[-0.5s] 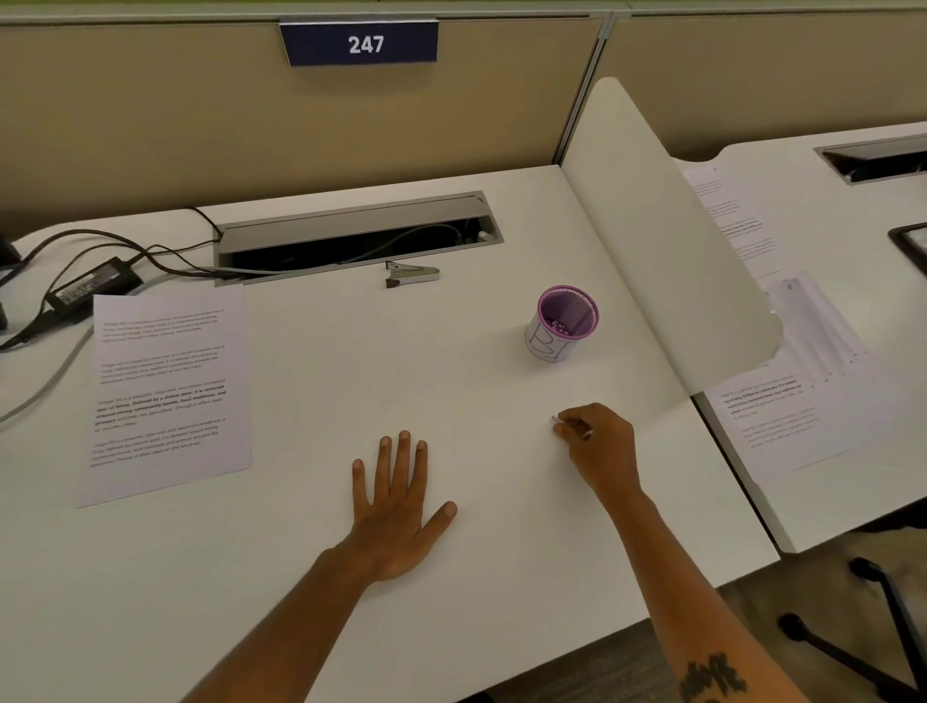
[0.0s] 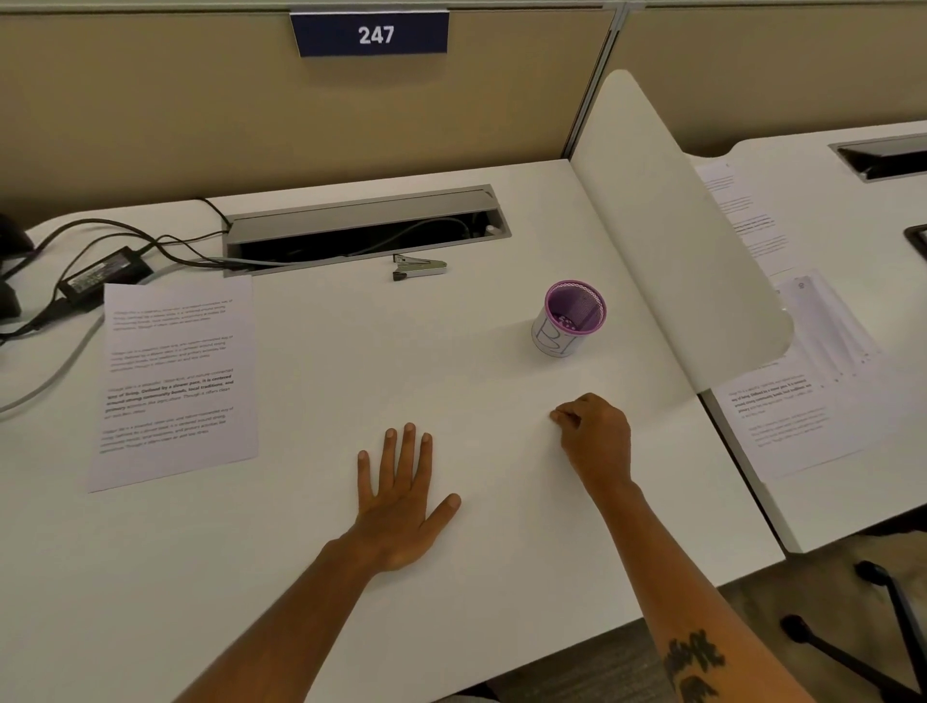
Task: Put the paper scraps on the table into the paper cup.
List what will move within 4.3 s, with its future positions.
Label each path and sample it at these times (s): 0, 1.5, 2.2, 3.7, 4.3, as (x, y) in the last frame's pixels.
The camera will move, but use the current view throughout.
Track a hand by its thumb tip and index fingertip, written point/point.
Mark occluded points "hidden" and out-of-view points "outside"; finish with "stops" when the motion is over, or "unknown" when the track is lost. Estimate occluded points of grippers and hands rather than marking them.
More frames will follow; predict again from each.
tiny white paper scrap: (552, 416) (586, 287) hidden hidden hidden
tiny white paper scrap: hidden hidden (559, 417) (589, 296) hidden
right hand: (559, 414)/(558, 415) (599, 294)/(590, 290) (562, 422)/(564, 420) (601, 304)/(594, 298) (570, 372)/(564, 368)

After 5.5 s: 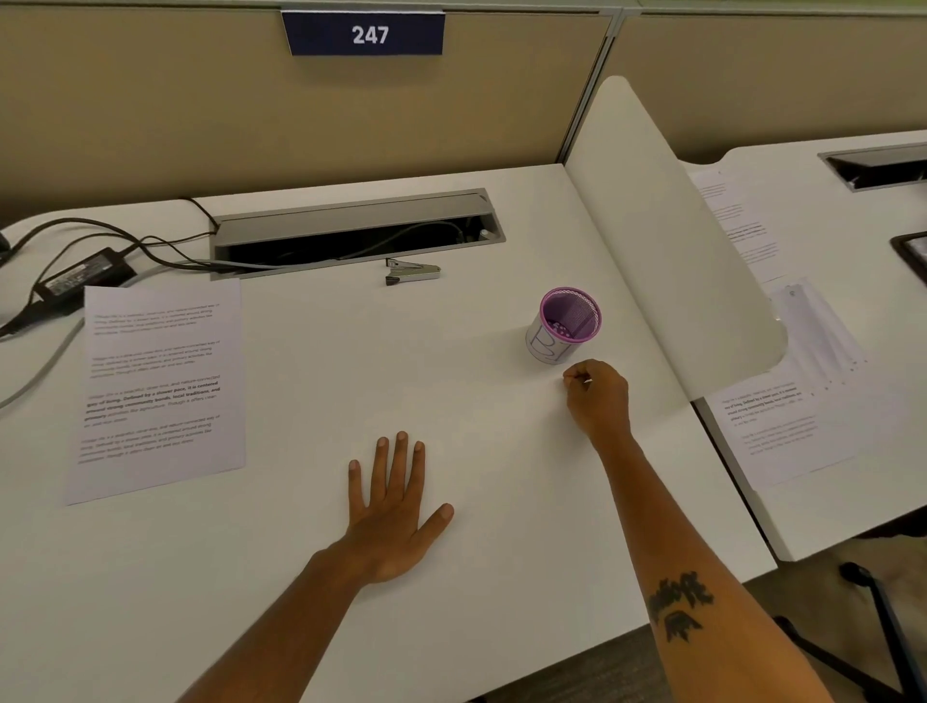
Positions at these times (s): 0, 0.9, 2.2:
tiny white paper scrap: (563, 377) hidden (583, 304)
right hand: (580, 383)/(569, 379) (561, 398)/(558, 390) (590, 309)/(592, 311)

